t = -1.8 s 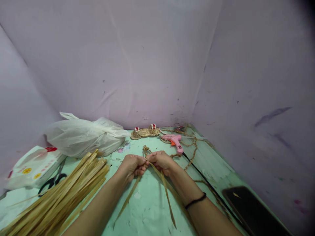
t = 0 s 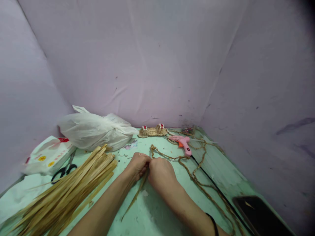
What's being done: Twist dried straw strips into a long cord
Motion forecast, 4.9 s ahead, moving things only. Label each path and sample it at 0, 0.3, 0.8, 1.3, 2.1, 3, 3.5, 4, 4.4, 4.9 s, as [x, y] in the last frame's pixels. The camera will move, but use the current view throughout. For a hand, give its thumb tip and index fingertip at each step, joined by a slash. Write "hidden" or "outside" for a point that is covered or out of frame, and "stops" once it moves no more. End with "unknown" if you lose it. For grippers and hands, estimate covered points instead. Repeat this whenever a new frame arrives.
left hand: [150, 162]/[146, 162] [150, 161]/[145, 161] [146, 164]/[148, 167] [159, 176]/[160, 176] [151, 167]/[149, 167] [149, 165]/[147, 166] [148, 166]/[147, 171] [157, 173]/[155, 174] [152, 164]/[153, 167] [151, 167]/[149, 169]
right hand: [151, 171]/[150, 171] [156, 153]/[154, 158] [152, 164]/[151, 167] [153, 166]/[152, 164] [158, 165]/[157, 168] [152, 162]/[152, 163] [153, 163]/[151, 165] [153, 161]/[154, 162] [154, 165]/[152, 163] [154, 169]/[154, 173]

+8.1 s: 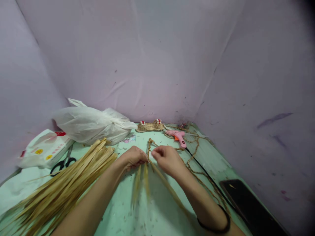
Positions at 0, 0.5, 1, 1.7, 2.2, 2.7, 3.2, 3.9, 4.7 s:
left hand: [147, 160]/[146, 160] [144, 162]/[143, 164] [154, 169]/[153, 169] [149, 164]/[147, 166] [148, 164]/[144, 165] [147, 166]/[143, 164] [148, 163]/[144, 163] [147, 167]/[142, 172] [153, 166]/[149, 173]
right hand: [151, 155]/[151, 158] [149, 160]/[150, 163] [152, 163]/[152, 162] [156, 164]/[152, 165] [153, 170]/[151, 173] [146, 148]/[148, 149] [150, 157]/[149, 160] [149, 164]/[149, 166] [151, 163]/[151, 162]

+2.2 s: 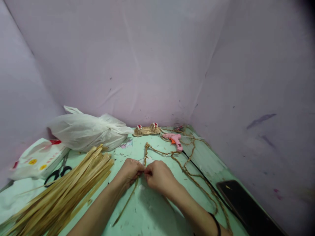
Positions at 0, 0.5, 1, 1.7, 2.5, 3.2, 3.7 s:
left hand: [144, 169]/[140, 170] [143, 171]/[140, 169] [144, 168]/[140, 169] [143, 172]/[138, 178] [149, 171]/[145, 179] [145, 174]/[143, 177] [144, 172]/[141, 175]
right hand: [150, 175]/[147, 178] [143, 153]/[145, 154] [147, 162]/[145, 166] [146, 169]/[146, 171] [147, 168]/[147, 167] [150, 172]/[149, 173] [144, 180]/[144, 183]

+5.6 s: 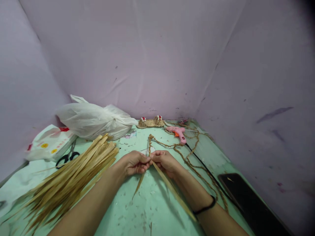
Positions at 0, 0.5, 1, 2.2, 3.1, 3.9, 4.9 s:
right hand: [150, 159]/[151, 159] [151, 161]/[150, 159] [153, 162]/[156, 166] [151, 164]/[151, 166] [150, 163]/[151, 163] [155, 163]/[151, 165] [156, 159]/[155, 159]

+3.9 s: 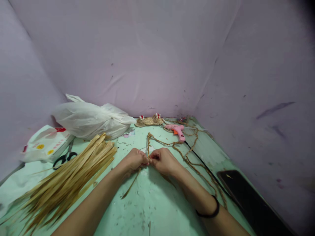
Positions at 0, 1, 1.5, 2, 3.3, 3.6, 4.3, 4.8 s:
left hand: [148, 162]/[148, 165] [148, 161]/[145, 162] [144, 166]/[143, 170] [149, 165]/[148, 167] [149, 165]/[147, 167] [148, 167]/[147, 169] [151, 177]/[151, 178] [151, 168]/[150, 171]
right hand: [153, 162]/[150, 164] [155, 158]/[153, 158] [150, 163]/[151, 164] [151, 164]/[151, 165] [155, 161]/[155, 166] [151, 166]/[150, 168] [152, 168]/[151, 167] [151, 170]/[150, 167]

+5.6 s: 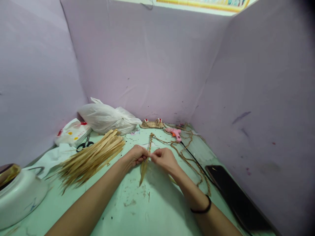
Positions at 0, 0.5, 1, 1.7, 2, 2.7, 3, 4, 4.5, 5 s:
single dried straw strip: hidden hidden hidden hidden [110, 157] [132, 171] [133, 171] [151, 188] [166, 173] [167, 174]
left hand: [149, 156]/[147, 156] [146, 158]/[145, 159] [139, 151]/[138, 152] [117, 150]/[119, 150] [123, 148]/[124, 148] [149, 155]/[146, 157] [148, 157]/[147, 158] [152, 156]/[151, 157] stops

